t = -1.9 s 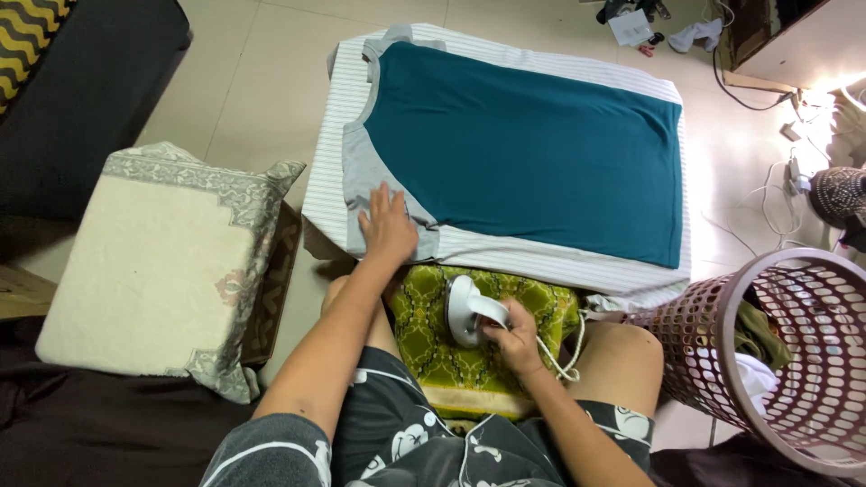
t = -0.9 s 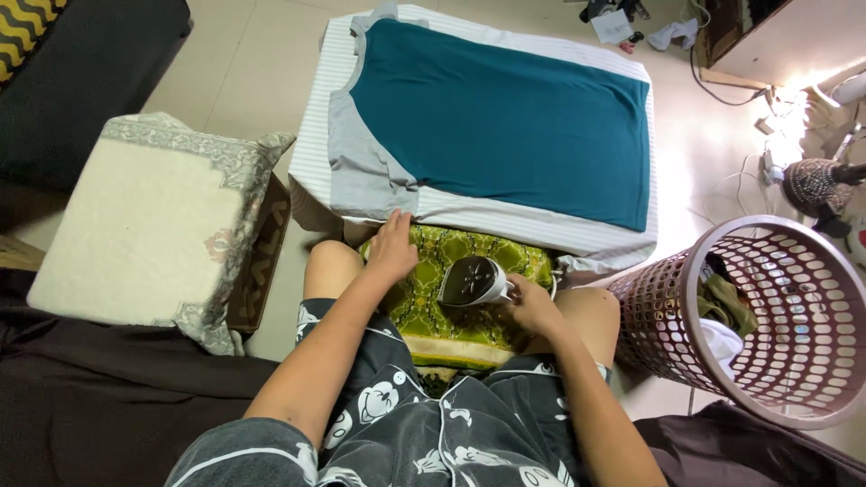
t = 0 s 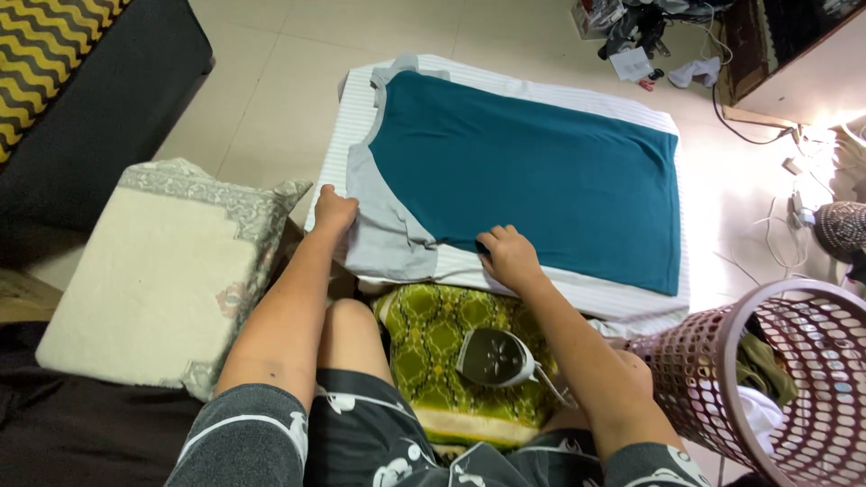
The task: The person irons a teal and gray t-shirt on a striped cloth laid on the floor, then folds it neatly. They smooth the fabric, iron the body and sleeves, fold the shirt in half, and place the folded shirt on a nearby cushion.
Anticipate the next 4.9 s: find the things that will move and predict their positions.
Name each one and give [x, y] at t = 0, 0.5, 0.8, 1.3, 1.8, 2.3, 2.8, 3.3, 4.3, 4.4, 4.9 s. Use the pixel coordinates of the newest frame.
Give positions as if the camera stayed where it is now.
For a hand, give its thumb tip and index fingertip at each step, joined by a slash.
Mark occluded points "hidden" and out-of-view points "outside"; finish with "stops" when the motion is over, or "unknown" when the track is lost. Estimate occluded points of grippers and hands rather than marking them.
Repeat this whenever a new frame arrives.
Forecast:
white clothes iron: [495, 357] [495, 357] [495, 357] [495, 357] [495, 357] [495, 357] [495, 357] [498, 352] [454, 208] [449, 214] [448, 227]
teal and gray t-shirt: [514, 179] [516, 167] [523, 163] [523, 161] [523, 157] [517, 159] [524, 151] stops
left hand: [353, 201]/[329, 186] [378, 162]/[374, 156] [398, 149]/[394, 120] [415, 221]/[406, 215] [401, 198]/[385, 182] [400, 145]/[392, 136] [409, 122]/[397, 95] [405, 148]/[394, 145] [411, 151]/[397, 160] [404, 151]/[399, 152] [408, 162]/[394, 158]
right hand: [482, 254]/[479, 240] [531, 214]/[523, 206] [561, 207]/[547, 192] [465, 242]/[460, 230] [494, 263]/[483, 251] [529, 202]/[529, 175] [549, 203]/[537, 185] [524, 366]/[504, 340] [449, 193]/[461, 185] [443, 198]/[456, 192] [447, 234]/[457, 204]

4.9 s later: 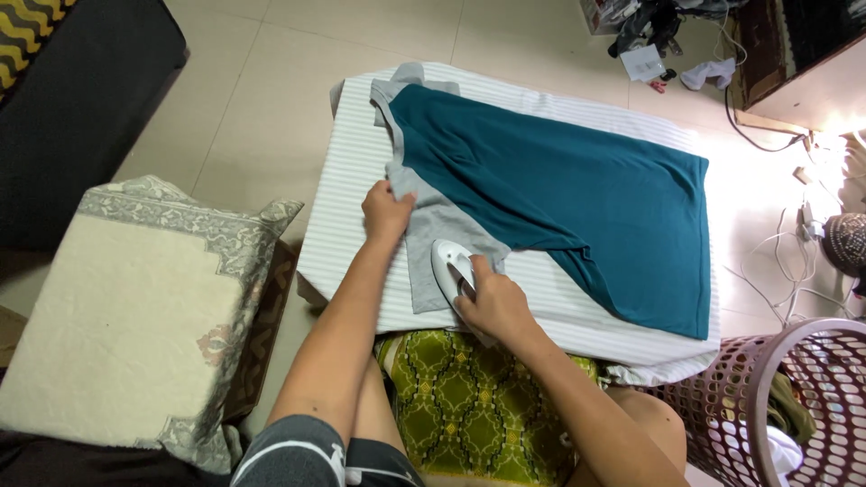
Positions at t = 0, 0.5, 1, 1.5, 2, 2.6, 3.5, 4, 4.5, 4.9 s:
white clothes iron: [460, 284] [434, 271] [446, 266] [427, 214] [415, 195] [424, 219] [447, 303] [476, 280] [438, 264] [429, 243]
left hand: [412, 196]/[396, 190] [408, 158]/[373, 156] [411, 137]/[403, 137] [411, 130]/[403, 129] [403, 129]/[400, 125] [376, 145]/[373, 134] [394, 231]/[388, 233] [402, 237]/[393, 237] [395, 248]/[388, 246] [395, 249]/[388, 248]
right hand: [460, 295]/[472, 259] [435, 282]/[449, 257] [441, 274]/[458, 257] [421, 215]/[440, 200] [406, 194]/[424, 176] [415, 218]/[434, 200] [451, 317]/[463, 294] [473, 292]/[493, 270] [439, 271]/[455, 247] [425, 249]/[444, 229]

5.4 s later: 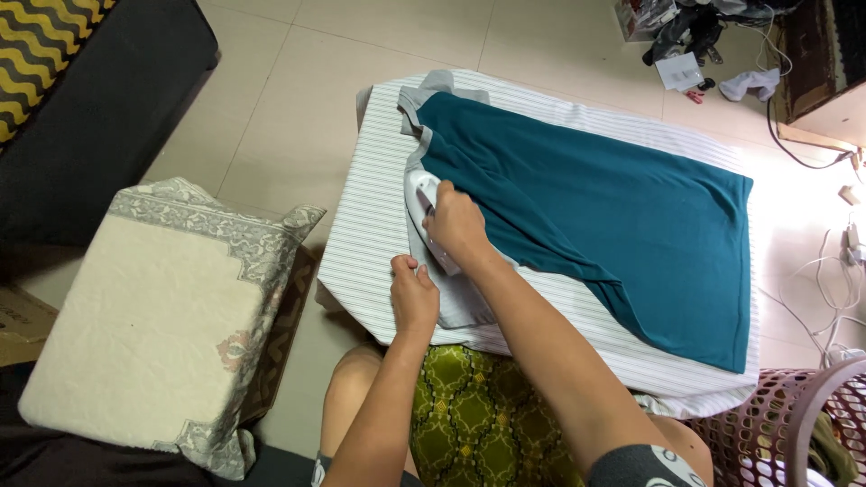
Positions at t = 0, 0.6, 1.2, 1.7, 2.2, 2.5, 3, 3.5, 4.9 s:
white clothes iron: [432, 219] [452, 243] [491, 309] [452, 301] [494, 313] [533, 386] [527, 445] [531, 449] [538, 467]
teal and gray t-shirt: [576, 208] [574, 205] [574, 218] [577, 223] [580, 223] [572, 218] [566, 222] [571, 230] [573, 264]
left hand: [422, 265]/[414, 264] [422, 268]/[412, 266] [444, 306]/[418, 292] [425, 316]/[415, 327] [423, 312]/[413, 317] [420, 312]/[414, 309] [416, 318]/[417, 311] [417, 322]/[419, 317] [366, 353]/[353, 358]
right hand: [426, 222]/[443, 203] [446, 250]/[465, 227] [483, 310]/[505, 289] [450, 303]/[466, 275] [514, 315]/[515, 298] [549, 401]/[544, 381] [536, 451]/[530, 436] [541, 445]/[542, 436] [668, 382]/[665, 365]

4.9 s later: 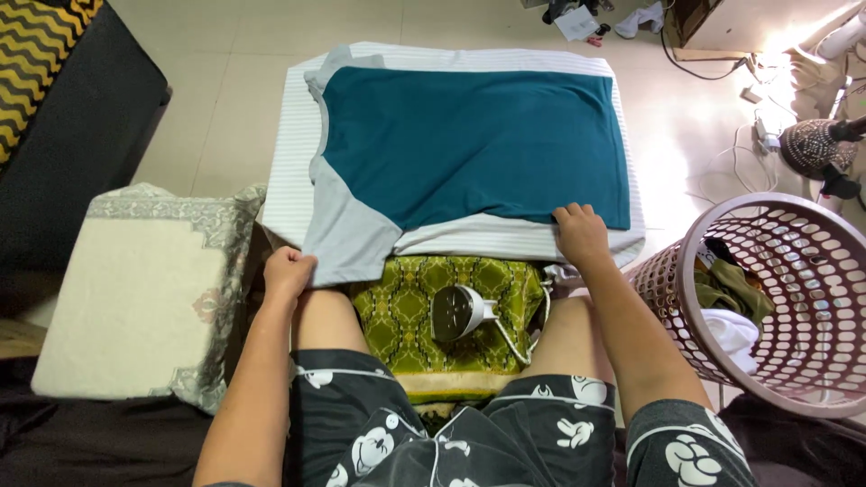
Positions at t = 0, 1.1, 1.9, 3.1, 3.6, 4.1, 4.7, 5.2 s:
teal and gray t-shirt: [460, 149] [463, 146] [459, 164] [461, 156] [462, 157] [461, 156] [468, 124] [474, 127]
left hand: [313, 258]/[304, 265] [296, 224]/[287, 219] [328, 175]/[295, 163] [354, 195]/[323, 176] [337, 256]/[315, 257] [328, 231]/[315, 204] [313, 98]/[318, 92] [327, 91]/[323, 85]
right hand: [561, 228]/[555, 215] [641, 216]/[641, 217] [604, 184]/[615, 171] [552, 240]/[556, 217] [573, 242]/[569, 229] [598, 231]/[596, 222] [628, 141]/[621, 139] [613, 124]/[614, 132]

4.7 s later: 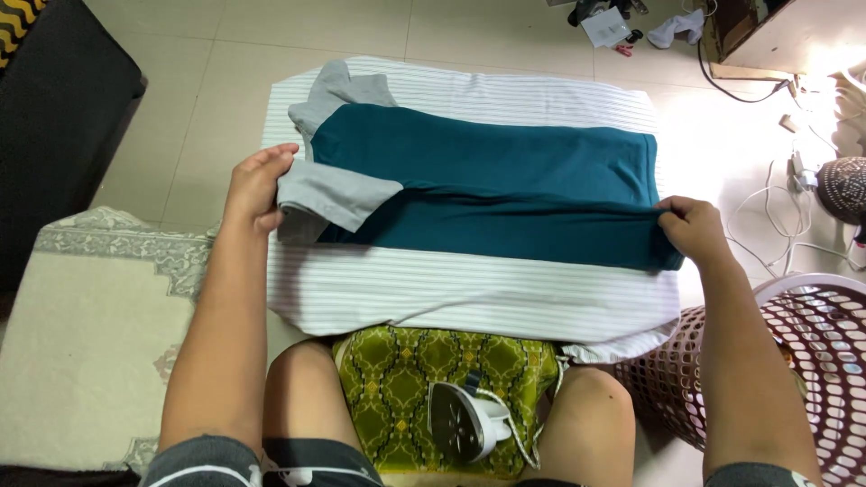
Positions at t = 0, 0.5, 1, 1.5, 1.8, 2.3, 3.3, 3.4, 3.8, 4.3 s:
left hand: [289, 158]/[296, 149] [310, 137]/[307, 126] [296, 213]/[284, 220] [277, 220]/[269, 213] [283, 221]/[268, 209] [462, 210]/[461, 179] [469, 223]/[456, 182] [447, 230]/[429, 189] [338, 246]/[324, 225] [288, 239]/[280, 237]
right hand: [666, 216]/[657, 211] [648, 190]/[647, 196] [656, 212]/[664, 222] [658, 204]/[666, 217] [662, 208]/[672, 218] [551, 217]/[576, 190] [547, 210]/[594, 177] [518, 214]/[559, 171] [403, 238]/[401, 214] [314, 267]/[297, 237]

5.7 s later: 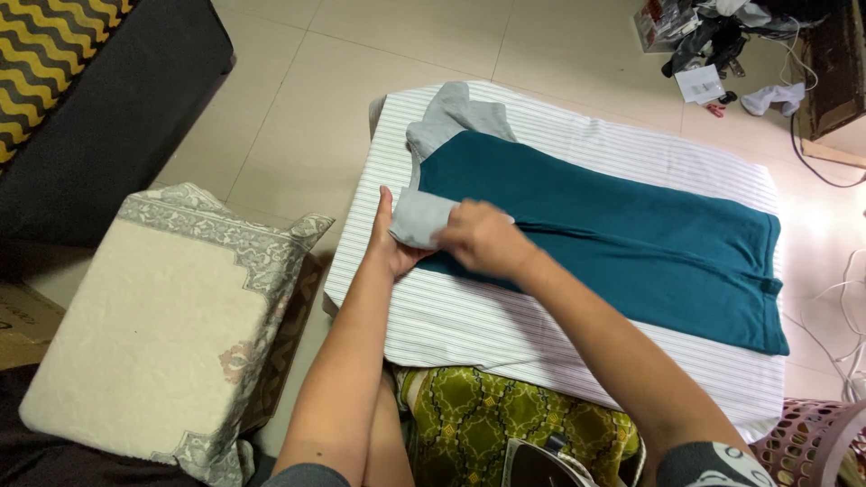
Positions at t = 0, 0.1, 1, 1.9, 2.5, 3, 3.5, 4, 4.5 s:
teal and gray t-shirt: [582, 231] [576, 228] [577, 240] [577, 240] [571, 234] [581, 236] [602, 229] [599, 224] [592, 220]
left hand: [380, 194]/[425, 205] [401, 188]/[426, 194] [463, 232]/[462, 208] [547, 251]/[542, 214] [549, 180]/[556, 169] [525, 173]/[529, 160] [531, 133]/[528, 122] [555, 211]/[564, 171] [414, 239]/[368, 238]
right hand: [450, 246]/[439, 236] [449, 271]/[432, 256] [469, 274]/[484, 224] [666, 269]/[685, 260] [684, 222]/[682, 203] [716, 243]/[711, 224] [769, 223]/[774, 210] [758, 226]/[765, 230] [743, 285]/[763, 306]

